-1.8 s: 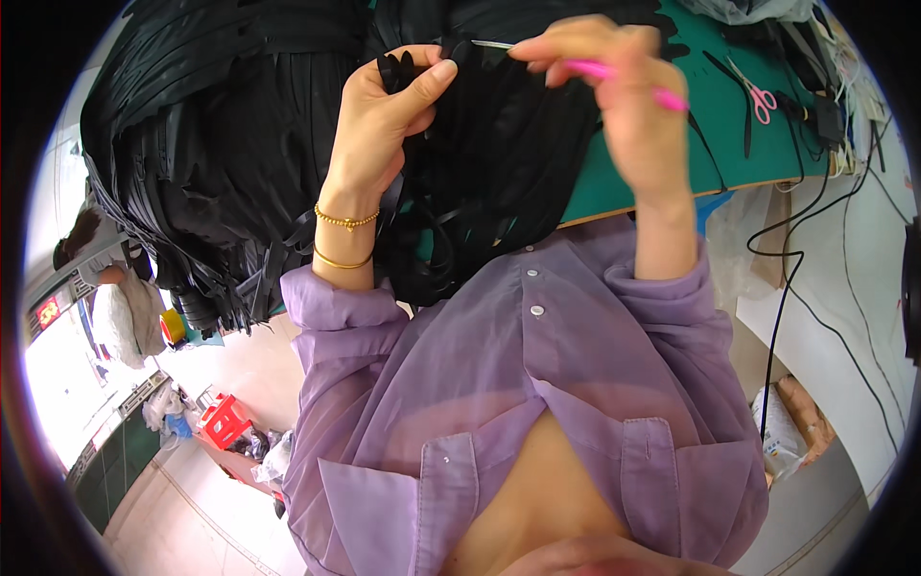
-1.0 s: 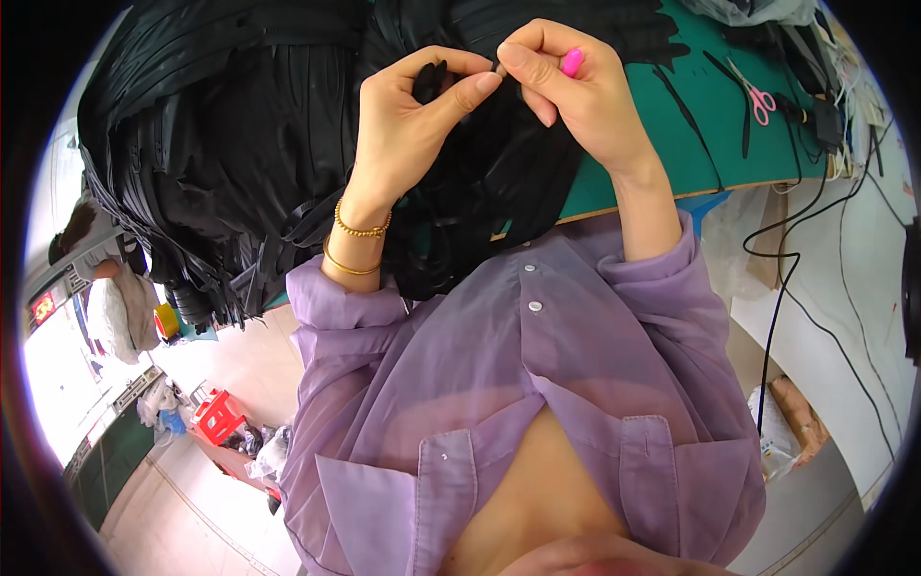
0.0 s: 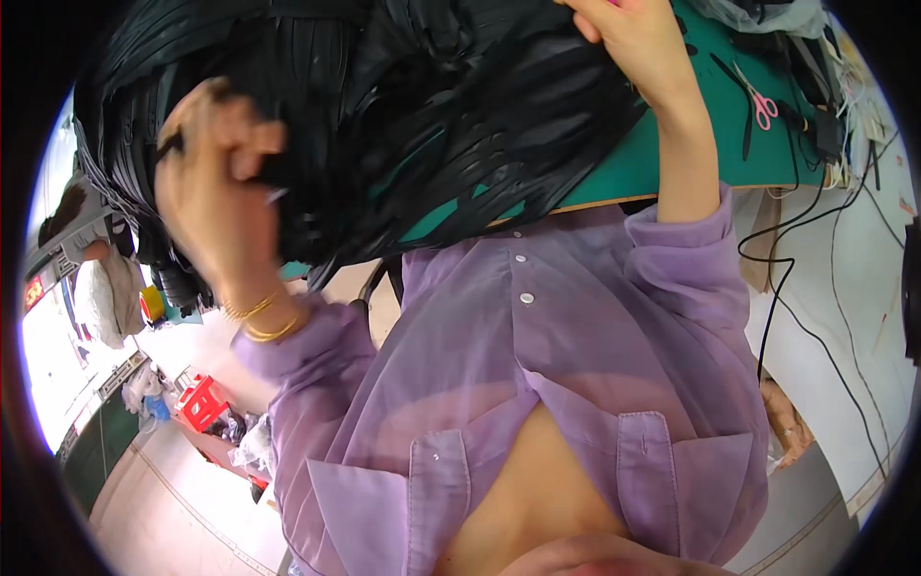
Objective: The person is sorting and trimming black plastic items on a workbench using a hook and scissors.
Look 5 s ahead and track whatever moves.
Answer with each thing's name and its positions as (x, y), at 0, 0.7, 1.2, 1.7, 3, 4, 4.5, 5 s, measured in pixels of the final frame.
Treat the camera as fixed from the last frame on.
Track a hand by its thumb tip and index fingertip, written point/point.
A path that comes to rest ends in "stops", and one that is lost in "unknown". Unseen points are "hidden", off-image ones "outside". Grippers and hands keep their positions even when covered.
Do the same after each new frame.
pink-handled blade tool: (612, 3) (636, 68) (587, 76) (597, 76) (660, 25) (627, 47) (599, 66) (629, 45)
bunch of long black strips: (403, 130) (457, 86) (448, 84) (462, 88) (419, 93) (494, 81) (461, 74) (483, 71)
left hand: (228, 126)/(232, 100) (475, 24)/(467, 32) (458, 27)/(454, 22) (470, 38)/(469, 32) (175, 155)/(203, 128) (542, 46)/(519, 42) (477, 20)/(472, 14) (494, 45)/(486, 37)
right hand: outside/(575, 7) (675, 41)/(593, 38) (574, 43)/(528, 45) (576, 31)/(547, 29) outside/(627, 26) outside (591, 34)/(549, 31) (637, 8)/(582, 9)

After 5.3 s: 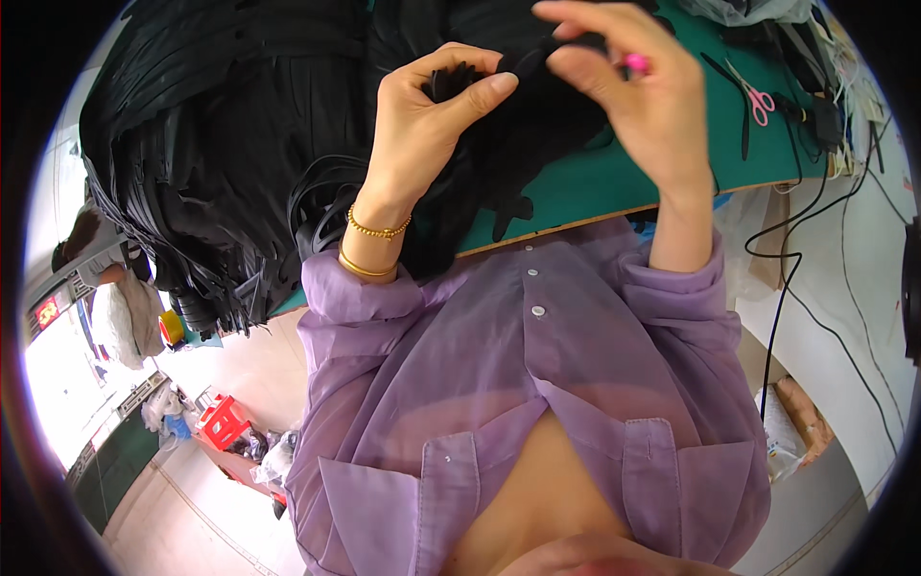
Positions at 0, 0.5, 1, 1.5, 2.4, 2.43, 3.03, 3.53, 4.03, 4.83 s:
pink-handled blade tool: (633, 62) (617, 77) (687, 44) (573, 12) (585, 84) (584, 83) (708, 63) (605, 67) (670, 42) (566, 12)
bunch of long black strips: (497, 108) (505, 114) (399, 143) (398, 120) (451, 104) (451, 103) (481, 111) (496, 96) (424, 96) (505, 108)
left hand: (511, 84)/(504, 72) (529, 88)/(513, 66) (146, 287)/(145, 285) (264, 129)/(267, 89) (458, 54)/(455, 56) (457, 54)/(454, 56) (493, 83)/(485, 84) (507, 82)/(485, 53) (186, 169)/(213, 157) (536, 94)/(503, 63)
right hand: (573, 43)/(568, 20) (544, 63)/(541, 76) (649, 24)/(639, 31) (533, 8)/(559, 30) (574, 52)/(525, 66) (569, 53)/(523, 65) (740, 18)/(626, 16) (544, 47)/(560, 61) (633, 18)/(633, 36) outside/(565, 19)

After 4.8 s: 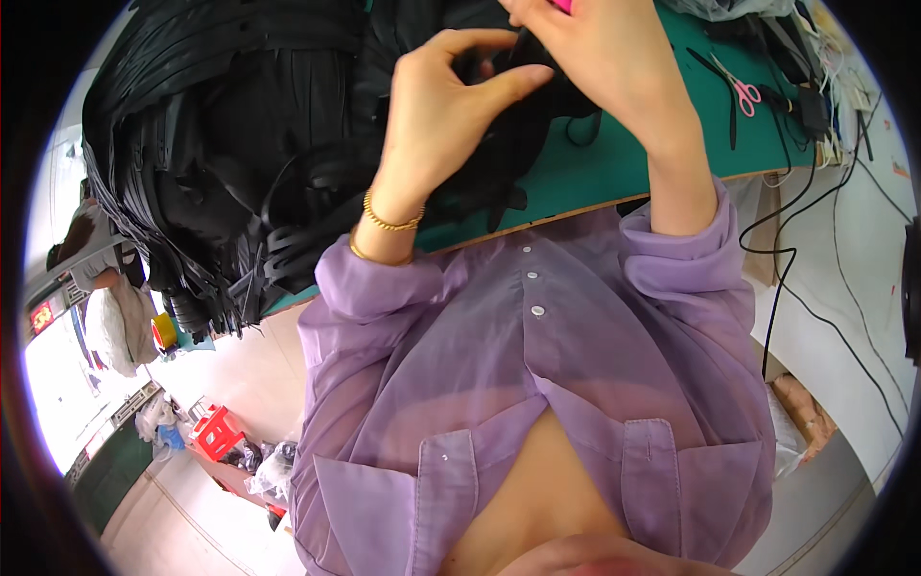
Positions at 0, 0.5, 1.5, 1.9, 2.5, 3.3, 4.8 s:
pink-handled blade tool: (561, 4) (630, 54) (628, 48) (605, 67) (611, 69) (728, 98) (602, 90)
bunch of long black strips: (504, 94) (471, 90) (488, 79) (506, 100) (517, 98) (403, 151) (471, 105)
left hand: (533, 80)/(502, 54) (490, 57)/(477, 54) (506, 86)/(496, 74) (538, 118)/(524, 106) (536, 99)/(527, 85) (96, 304)/(99, 301) (485, 57)/(475, 53)
right hand: outside/(559, 11) (744, 47)/(580, 35) (623, 21)/(580, 29) (548, 70)/(553, 44) (540, 58)/(552, 88) (697, 75)/(698, 97) (583, 59)/(556, 68)

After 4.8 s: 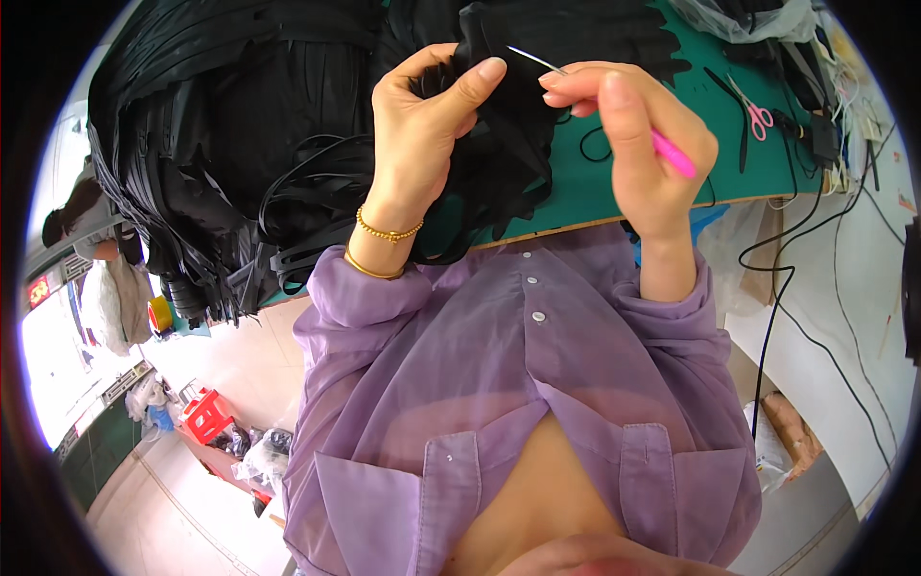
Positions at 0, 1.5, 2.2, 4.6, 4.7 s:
pink-handled blade tool: (619, 112) (630, 57) (848, 198) hidden (818, 122)
bunch of long black strips: (482, 115) (506, 104) (437, 114) outside outside
tangle of black strip offcuts: hidden hidden hidden (723, 145) (758, 152)
left hand: (500, 67)/(489, 62) (501, 80)/(498, 71) (108, 235)/(110, 233) unknown
right hand: (602, 79)/(573, 85) (573, 47)/(573, 56) (843, 179)/(842, 194) (797, 57)/(786, 100) (816, 91)/(803, 112)

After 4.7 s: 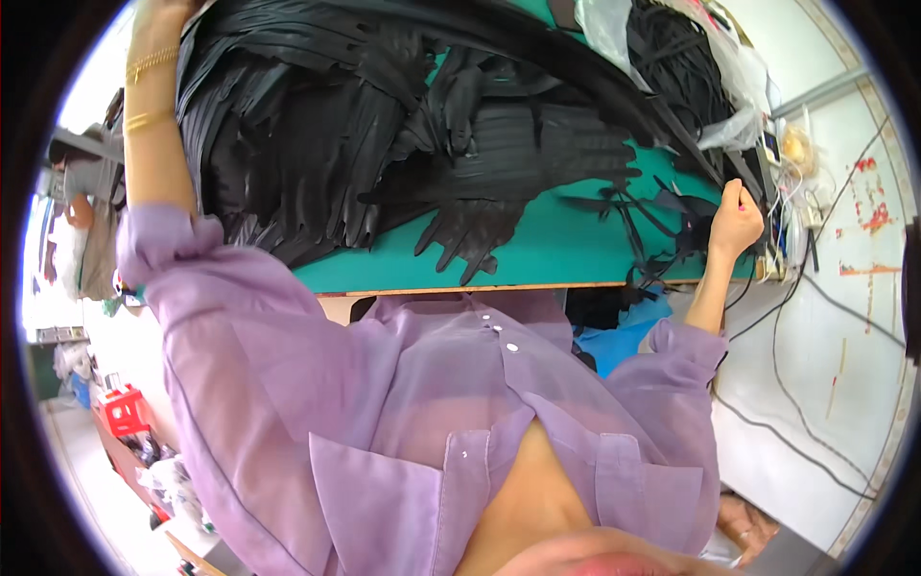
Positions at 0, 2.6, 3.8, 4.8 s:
pink-handled blade tool: (741, 203) (698, 224) (559, 151) (561, 126)
bunch of long black strips: (504, 32) (382, 92) (406, 169) (403, 161)
tangle of black strip offcuts: (684, 228) (659, 250) (642, 203) (642, 203)
right hand: (739, 177)/(729, 198) (687, 211)/(697, 240) (529, 153)/(535, 170) (517, 120)/(539, 151)

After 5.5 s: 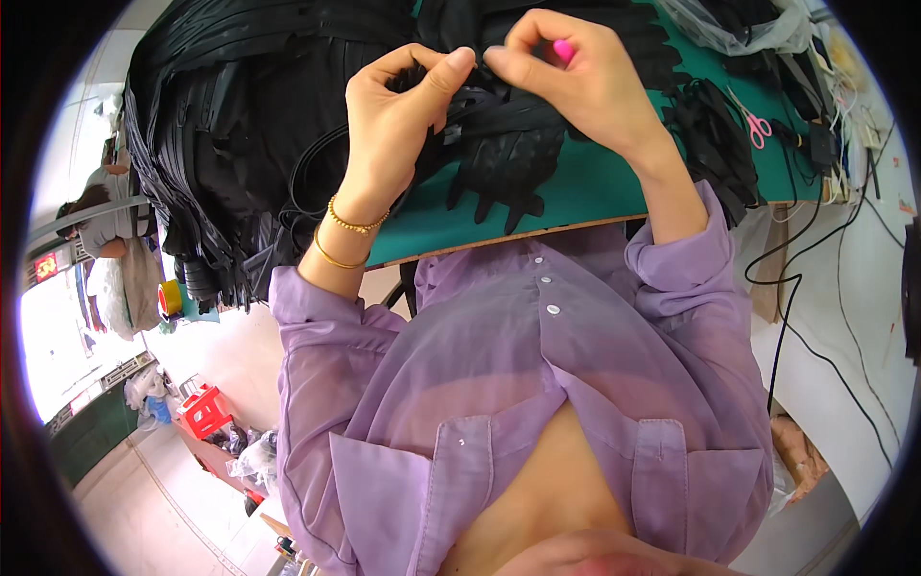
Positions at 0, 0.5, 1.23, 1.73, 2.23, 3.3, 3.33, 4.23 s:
pink-handled blade tool: (563, 52) (579, 39) (561, 141) (604, 83) (521, 106) (722, 122) (713, 122) (542, 110)
bunch of long black strips: (403, 115) (408, 113) (404, 111) (417, 122) (394, 134) (328, 105) (331, 104) (411, 122)
left hand: (467, 61)/(464, 79) (486, 80)/(482, 86) (479, 79)/(472, 83) (478, 101)/(475, 99) (382, 70)/(402, 79) (190, 101)/(197, 103) (212, 85)/(221, 84) (430, 78)/(416, 82)
right hand: (508, 49)/(545, 69) (531, 27)/(534, 29) (528, 112)/(531, 109) (591, 34)/(586, 31) (470, 99)/(482, 82) (706, 111)/(711, 113) (694, 114)/(698, 115) (490, 124)/(488, 121)

